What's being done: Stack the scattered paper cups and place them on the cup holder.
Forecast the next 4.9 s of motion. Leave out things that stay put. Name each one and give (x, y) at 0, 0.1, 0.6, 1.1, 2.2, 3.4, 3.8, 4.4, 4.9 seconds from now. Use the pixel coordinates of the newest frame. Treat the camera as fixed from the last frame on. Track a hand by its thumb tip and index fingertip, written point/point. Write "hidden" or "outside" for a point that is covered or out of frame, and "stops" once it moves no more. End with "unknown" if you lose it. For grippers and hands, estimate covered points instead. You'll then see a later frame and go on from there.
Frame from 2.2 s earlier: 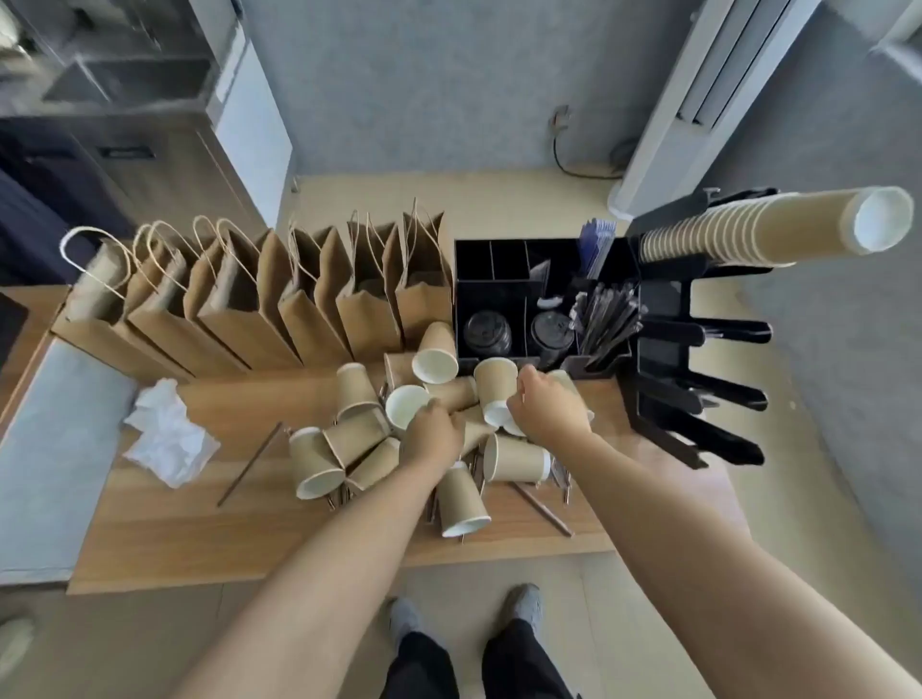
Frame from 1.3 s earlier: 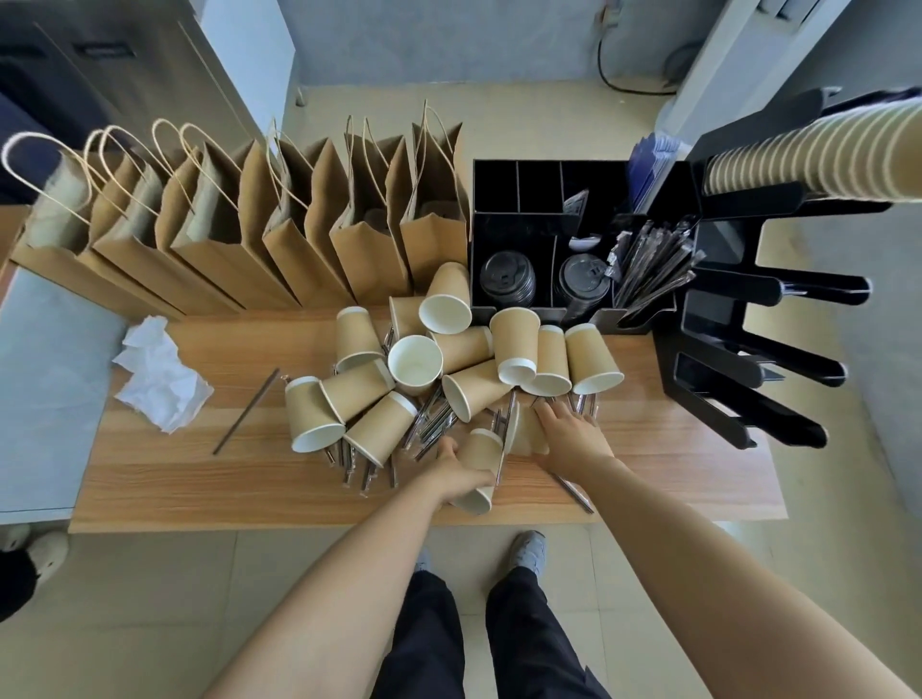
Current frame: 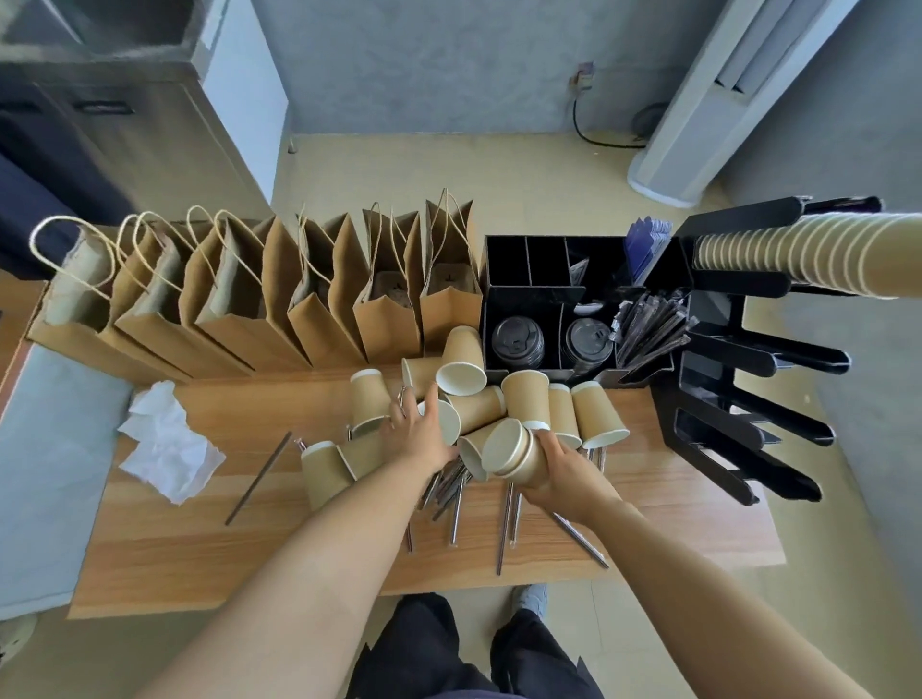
paper cup / nested cup stack: (519, 454) (517, 451) (496, 432) (503, 416) (518, 392) (560, 411) (540, 406) (555, 403) (610, 423)
brown paper cup: (441, 422) (442, 422) (436, 395) (487, 401) hidden hidden hidden hidden hidden
brown paper cup: (480, 408) (480, 408) (480, 408) (480, 408) (480, 408) (479, 409) (459, 389) (531, 385) hidden
left hand: (459, 450)/(429, 387) (456, 448)/(434, 392) (421, 363)/(406, 378) (493, 356)/(482, 378) (420, 352)/(423, 359) (456, 418)/(453, 419) (425, 375)/(434, 386) (525, 374)/(514, 395) (540, 393)/(484, 392)
right hand: (520, 488)/(532, 442) (517, 486)/(532, 442) (499, 470)/(508, 416) (500, 448)/(517, 399) (526, 427)/(532, 370) (571, 452)/(584, 402) (560, 441)/(560, 390) (567, 445)/(576, 394) (613, 470)/(635, 427)

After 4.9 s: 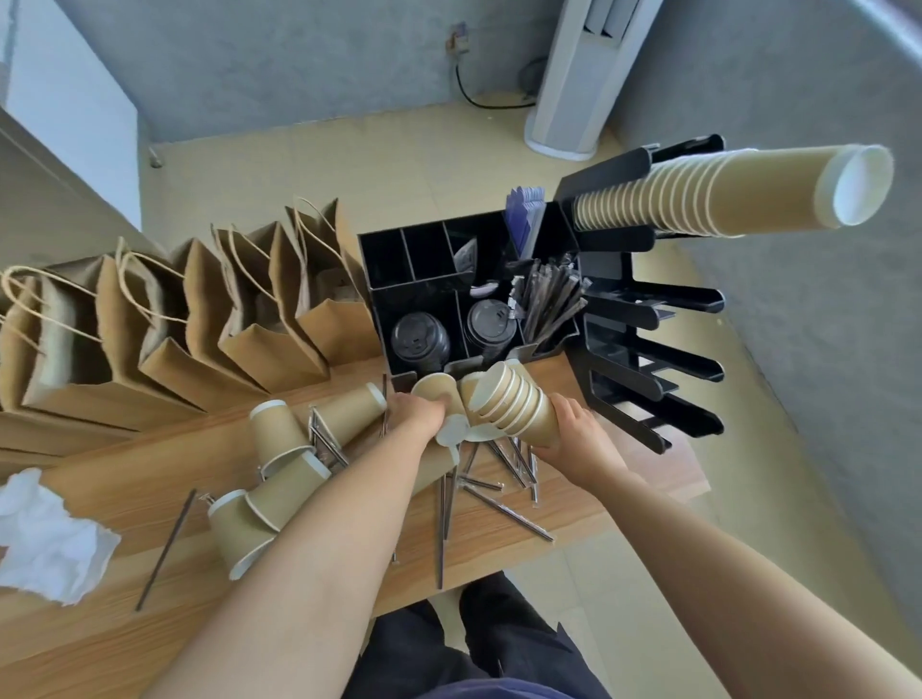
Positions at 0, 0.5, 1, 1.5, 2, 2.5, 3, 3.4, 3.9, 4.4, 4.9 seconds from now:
paper cup / nested cup stack: (520, 406) (517, 416) (463, 414) (491, 420) (503, 437) (502, 421) (523, 411) (542, 429) (554, 428) (517, 428) (522, 436)
brown paper cup: (441, 405) (432, 403) (402, 384) (452, 405) hidden hidden hidden hidden hidden hidden hidden
brown paper cup: (434, 464) (434, 464) (434, 464) (434, 464) (427, 462) (429, 393) (487, 390) hidden hidden hidden hidden
brown paper cup: (474, 394) (474, 394) (474, 394) (474, 394) (474, 394) (474, 394) (474, 394) (474, 394) (481, 404) (429, 415) (483, 409)
left hand: (449, 389)/(396, 398) (445, 392)/(402, 383) (420, 414)/(388, 378) (455, 383)/(446, 397) (398, 458)/(389, 456) (394, 375)/(400, 394) (472, 377)/(476, 398) (484, 412)/(445, 425) (495, 415)/(444, 411) (424, 389)/(420, 376) (486, 370)/(486, 391)
right hand: (532, 451)/(547, 403) (535, 454)/(544, 401) (484, 451)/(486, 393) (510, 462)/(516, 404) (527, 480)/(533, 428) (528, 461)/(533, 413) (549, 460)/(560, 411) (564, 481)/(581, 439) (572, 479)/(591, 438) (547, 475)/(552, 421) (542, 484)/(557, 430)

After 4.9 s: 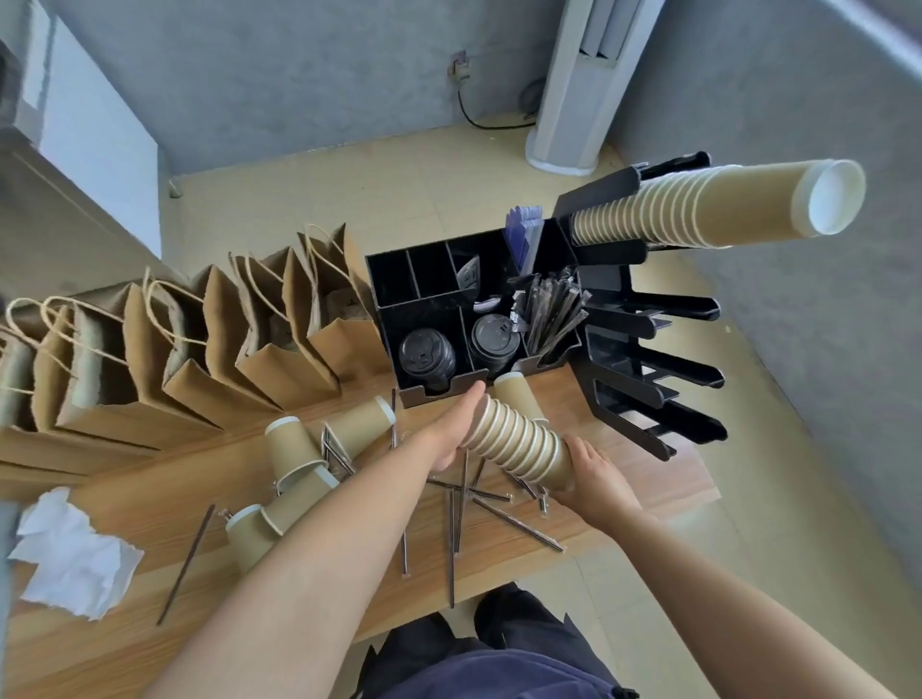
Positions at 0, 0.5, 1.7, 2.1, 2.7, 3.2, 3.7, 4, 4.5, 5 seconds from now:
paper cup / nested cup stack: (524, 445) (577, 461) (436, 464) (448, 461) (447, 451) (406, 450) (410, 454) (408, 456) (386, 462) (354, 478)
brown paper cup: (517, 395) (517, 400) (389, 443) hidden hidden hidden hidden hidden hidden hidden
brown paper cup: (360, 427) (360, 427) (360, 427) (363, 422) (341, 410) (344, 433) hidden hidden hidden hidden
left hand: (486, 382)/(488, 403) (511, 436)/(508, 416) (355, 441)/(372, 450) (344, 433)/(347, 453) (290, 423)/(303, 430) (321, 444)/(329, 459) (287, 479)/(289, 470) (266, 489)/(270, 472) (238, 472)/(248, 485) (224, 500)/(227, 495)
right hand: (545, 492)/(558, 439) (584, 516)/(606, 477) (461, 508)/(474, 453) (469, 510)/(488, 462) (475, 499)/(488, 441) (439, 490)/(445, 436) (444, 502)/(456, 450) (444, 505)/(456, 449) (428, 505)/(432, 450) (404, 521)/(409, 463)

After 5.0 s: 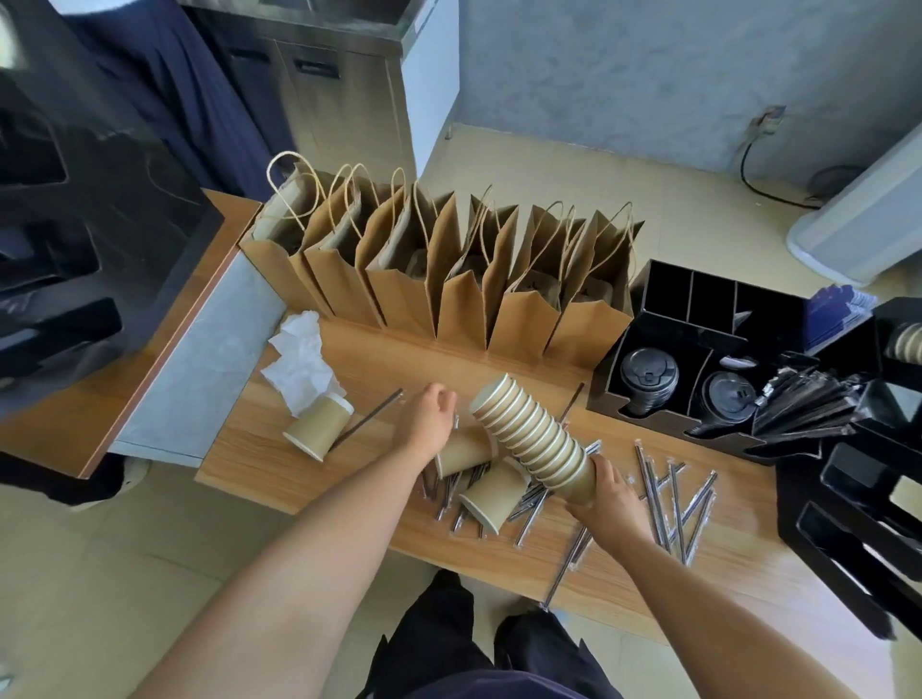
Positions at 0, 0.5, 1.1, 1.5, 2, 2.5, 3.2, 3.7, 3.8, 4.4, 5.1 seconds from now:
paper cup / nested cup stack: (537, 441) (507, 436) (518, 435) (549, 443) (557, 450) (584, 470) (586, 457) (606, 460) (611, 465) (618, 458) (582, 440)
brown paper cup: (318, 425) (276, 394) (277, 362) (378, 354) (500, 385) hidden hidden hidden hidden hidden hidden
brown paper cup: (464, 451) (464, 451) (464, 451) (464, 451) (464, 451) (470, 449) (499, 405) hidden hidden hidden hidden
brown paper cup: (494, 494) (494, 494) (494, 494) (494, 494) (494, 494) (494, 494) (494, 494) (494, 494) (500, 496) (496, 422) (516, 390)
left hand: (449, 391)/(444, 389) (325, 435)/(309, 398) (390, 399)/(370, 377) (461, 377)/(448, 360) (495, 364)/(496, 377) (457, 478)/(458, 420) (513, 373)/(497, 359) (514, 455)/(484, 443) (524, 496)/(477, 459) (514, 418)/(495, 398) (554, 355)/(543, 389)
right hand: (564, 506)/(591, 461) (530, 494)/(552, 455) (541, 497)/(567, 456) (570, 514)/(600, 465) (590, 520)/(615, 476) (614, 543)/(644, 495) (624, 519)/(647, 468) (643, 537)/(674, 492) (647, 541)/(679, 497) (657, 537)/(686, 491) (628, 514)/(657, 460)

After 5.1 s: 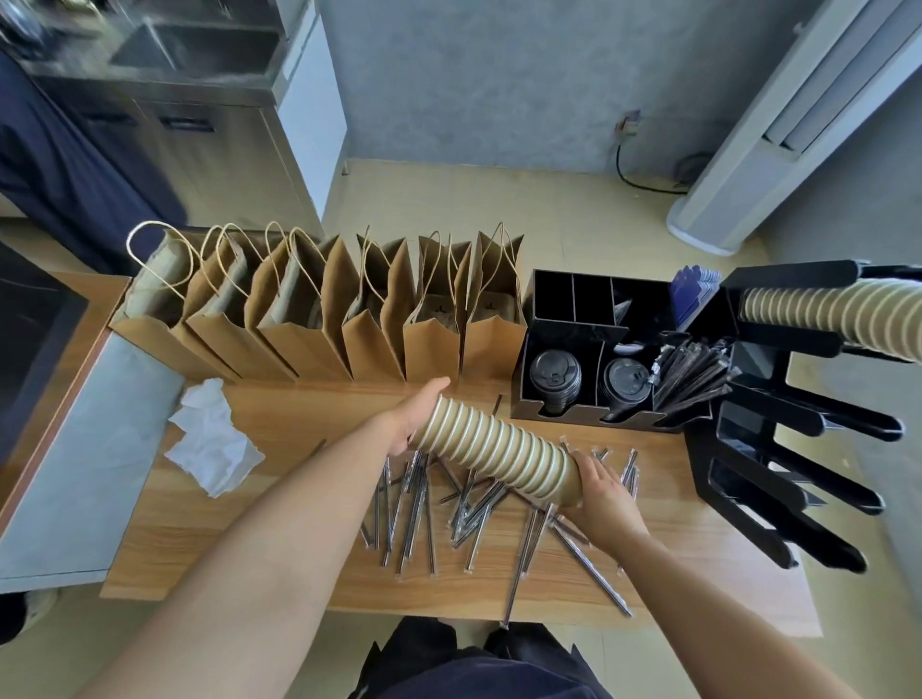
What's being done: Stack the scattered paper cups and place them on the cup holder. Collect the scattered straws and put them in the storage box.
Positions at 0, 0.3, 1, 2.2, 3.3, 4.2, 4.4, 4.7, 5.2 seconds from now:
paper cup / nested cup stack: (501, 453) (508, 435) (614, 437) (898, 421) (826, 390) stops
bunch of wrapped straws: (622, 473) (622, 473) (622, 473) (622, 473) (622, 473) (622, 473) (622, 473) (611, 487) (629, 478)
left hand: (456, 379)/(456, 412) (471, 360)/(457, 355) (641, 346)/(600, 340) outside (867, 422)/(879, 425) (583, 478)/(590, 494) (583, 482)/(584, 501) (589, 487)/(592, 493) (609, 494)/(616, 499)
right hand: (557, 513)/(573, 455) (550, 523)/(566, 460) (670, 548)/(681, 456) outside (921, 445)/outside (650, 508)/(645, 512) (634, 500)/(637, 508) (619, 485)/(617, 499) (617, 478)/(621, 497)

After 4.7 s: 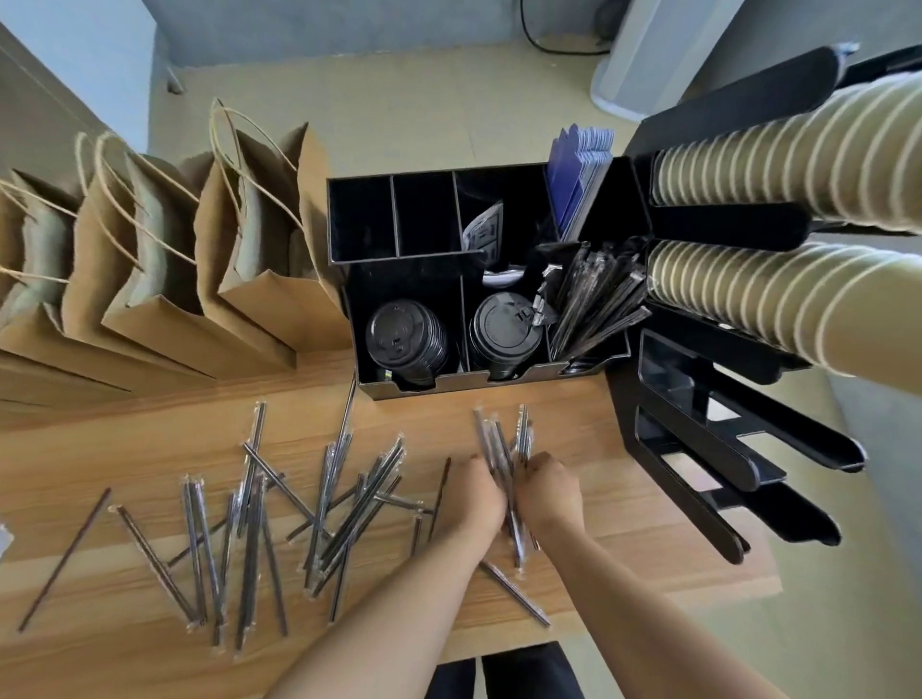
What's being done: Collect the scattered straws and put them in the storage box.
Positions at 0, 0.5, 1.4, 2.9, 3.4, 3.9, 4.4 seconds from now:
bunch of wrapped straws: (509, 476) (531, 459) (562, 489) (520, 463) (491, 496) (469, 506) (515, 503)
wrapped dark straw: (438, 500) (438, 500) (438, 500) (438, 500) (438, 500) (422, 492) (481, 565)
left hand: (485, 475)/(490, 482) (509, 482)/(520, 483) (506, 479)/(508, 490) (436, 460)/(468, 461) (433, 545)/(395, 541) (421, 549)/(420, 553) (494, 537)/(488, 540)
right hand: (524, 463)/(525, 481) (522, 454)/(526, 481) (555, 468)/(553, 462) (514, 428)/(513, 461) (494, 506)/(500, 513) (456, 509)/(473, 528) (489, 475)/(488, 501)

